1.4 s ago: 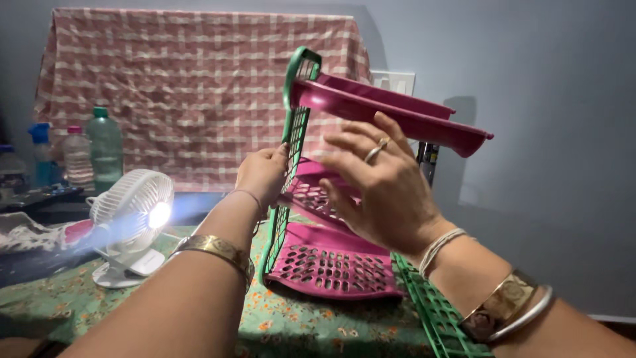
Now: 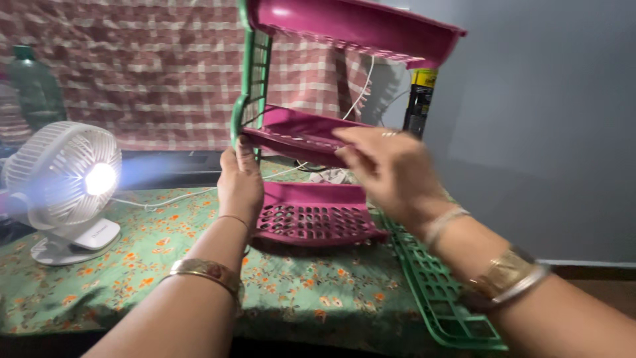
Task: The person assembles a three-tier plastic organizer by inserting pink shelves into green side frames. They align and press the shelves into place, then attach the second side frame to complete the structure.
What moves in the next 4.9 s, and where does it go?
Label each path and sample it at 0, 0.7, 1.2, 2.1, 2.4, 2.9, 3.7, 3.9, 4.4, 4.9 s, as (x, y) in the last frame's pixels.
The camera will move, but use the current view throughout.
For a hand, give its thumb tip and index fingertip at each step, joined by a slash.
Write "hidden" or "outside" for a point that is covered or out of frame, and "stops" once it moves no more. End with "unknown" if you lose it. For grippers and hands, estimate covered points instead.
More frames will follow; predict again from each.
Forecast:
green plastic lattice side frame: (429, 268) (436, 254) (495, 145) (415, 128) (413, 132) (414, 133) (407, 132) (404, 133) (403, 129) (394, 120)
left hand: (241, 139)/(238, 147) (220, 133)/(223, 144) (214, 130)/(220, 144) (228, 144)/(234, 160) (207, 199)/(209, 200) (356, 173)/(344, 161) (363, 246)/(365, 220) (364, 242)/(371, 237) (358, 238)/(368, 232) (373, 234)/(366, 227)
right hand: (354, 154)/(349, 137) (442, 255)/(454, 255) (462, 185)/(462, 186) (390, 178)/(401, 164) (389, 182)/(401, 166) (387, 179)/(400, 167) (385, 180)/(399, 173) (381, 185)/(393, 167) (388, 182)/(403, 147) (384, 172)/(400, 146)

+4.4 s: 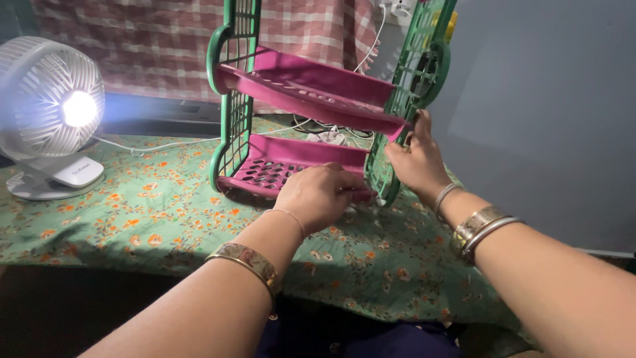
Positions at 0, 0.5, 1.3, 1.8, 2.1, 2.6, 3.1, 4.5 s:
green plastic lattice side frame: (417, 78) (409, 68) (416, 68) (422, 73) (427, 79) (419, 72) (414, 77) (413, 83)
left hand: (352, 194)/(363, 189) (368, 190)/(361, 184) (363, 187)/(357, 183) (367, 189)/(360, 189) (365, 191)/(360, 189) (367, 193)/(362, 191) stops
right hand: (389, 142)/(410, 106) (386, 131)/(406, 106) (389, 127)/(387, 116) (385, 133)/(388, 128) (383, 145)/(378, 140) (388, 135)/(379, 144) (384, 136)/(377, 146) (387, 146)/(375, 158)

